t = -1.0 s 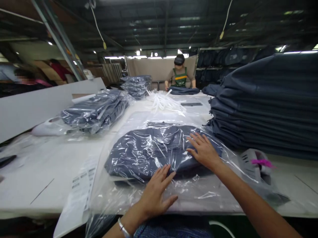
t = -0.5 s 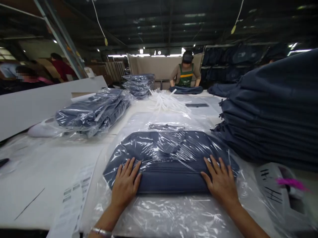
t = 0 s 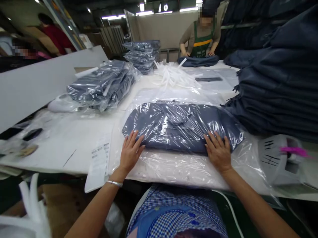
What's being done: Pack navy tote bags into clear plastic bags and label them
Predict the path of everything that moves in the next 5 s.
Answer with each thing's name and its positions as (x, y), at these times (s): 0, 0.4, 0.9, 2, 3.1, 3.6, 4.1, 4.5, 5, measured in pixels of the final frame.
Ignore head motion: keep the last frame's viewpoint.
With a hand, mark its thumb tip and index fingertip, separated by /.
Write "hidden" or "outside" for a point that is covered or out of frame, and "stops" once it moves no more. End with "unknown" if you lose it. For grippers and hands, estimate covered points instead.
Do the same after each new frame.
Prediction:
clear plastic bag: (181, 141) (186, 139) (185, 141) (171, 142) (173, 142) (176, 143) (175, 141) (177, 142) (180, 146)
left hand: (142, 146)/(142, 136) (118, 164)/(120, 156) (104, 173)/(103, 166) (155, 143)/(155, 132) (155, 142)/(155, 132) (156, 141)/(156, 132) (169, 149)/(175, 141) (171, 141)/(181, 136) (173, 152)/(181, 142)
right hand: (207, 145)/(204, 135) (208, 144)/(205, 134) (208, 143)/(204, 134) (289, 194)/(279, 183) (243, 192)/(239, 189) (224, 198)/(217, 189) (187, 166)/(185, 166) (193, 187)/(188, 189) (196, 208)/(189, 204)

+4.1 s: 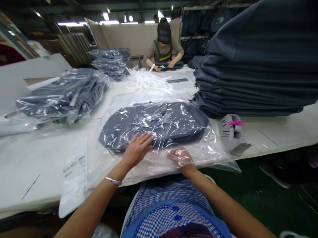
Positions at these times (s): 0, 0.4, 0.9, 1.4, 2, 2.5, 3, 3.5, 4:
clear plastic bag: (155, 138) (157, 138) (159, 141) (163, 140) (164, 139) (169, 140) (170, 137) (170, 138) (167, 139)
left hand: (150, 146)/(154, 137) (152, 139)/(160, 132) (155, 148)/(160, 137) (132, 149)/(132, 136) (114, 182)/(115, 171) (103, 185)/(109, 179) (93, 180)/(84, 169) (88, 175)/(89, 178) (86, 189)/(83, 183)
right hand: (170, 157)/(168, 158) (176, 173)/(172, 176) (180, 190)/(174, 189) (185, 145)/(178, 134) (195, 180)/(188, 170) (164, 157)/(160, 143) (152, 147)/(148, 133) (151, 147)/(147, 132) (152, 149)/(149, 135)

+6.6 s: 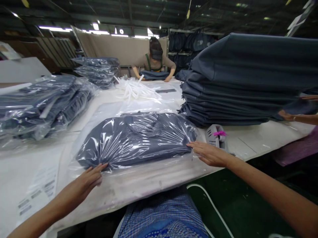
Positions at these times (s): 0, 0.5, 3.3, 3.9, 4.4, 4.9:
clear plastic bag: (140, 147) (143, 141) (153, 141) (152, 140) (148, 139) (133, 140)
left hand: (100, 181)/(106, 178) (101, 156)/(98, 162) (80, 150)/(82, 158) (66, 145)/(64, 143) (127, 152)/(128, 144) unknown
right hand: (199, 157)/(191, 153) (191, 141)/(194, 146) (186, 138)/(194, 142) (183, 135)/(192, 141) (181, 136)/(190, 141) (204, 142)/(200, 132)

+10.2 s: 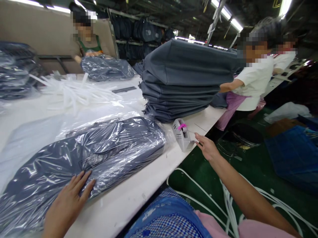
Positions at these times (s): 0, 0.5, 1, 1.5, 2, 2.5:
clear plastic bag: (92, 163) (92, 163) (92, 163) (109, 159) stops
piece of clear tape: hidden (191, 152) (199, 151) (103, 168) (50, 194) (51, 183)
right hand: (196, 135)/(195, 136) (193, 152)/(192, 152) (201, 153)/(198, 153) (106, 167)/(107, 169) (52, 193)/(57, 190) (55, 182)/(59, 177)

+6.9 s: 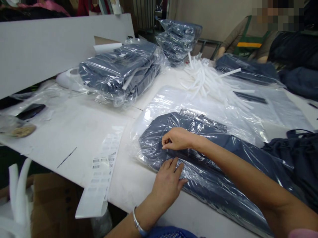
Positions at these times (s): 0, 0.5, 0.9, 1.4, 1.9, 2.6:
navy tote bag: (206, 161) (206, 161) (206, 161) (206, 161) (206, 161) (200, 155)
clear plastic bag: (206, 162) (205, 162) (211, 165) (215, 170) (213, 168) (206, 163)
left hand: (185, 180)/(184, 165) (185, 180)/(184, 164) (185, 179)/(183, 164) (174, 164)/(177, 157) (163, 157)/(166, 146) (184, 171)/(203, 167)
right hand: (164, 148)/(166, 147) (163, 145)/(166, 142) (161, 142)/(167, 136) (195, 184)/(191, 173) (245, 230)/(234, 215) (228, 203)/(233, 200)

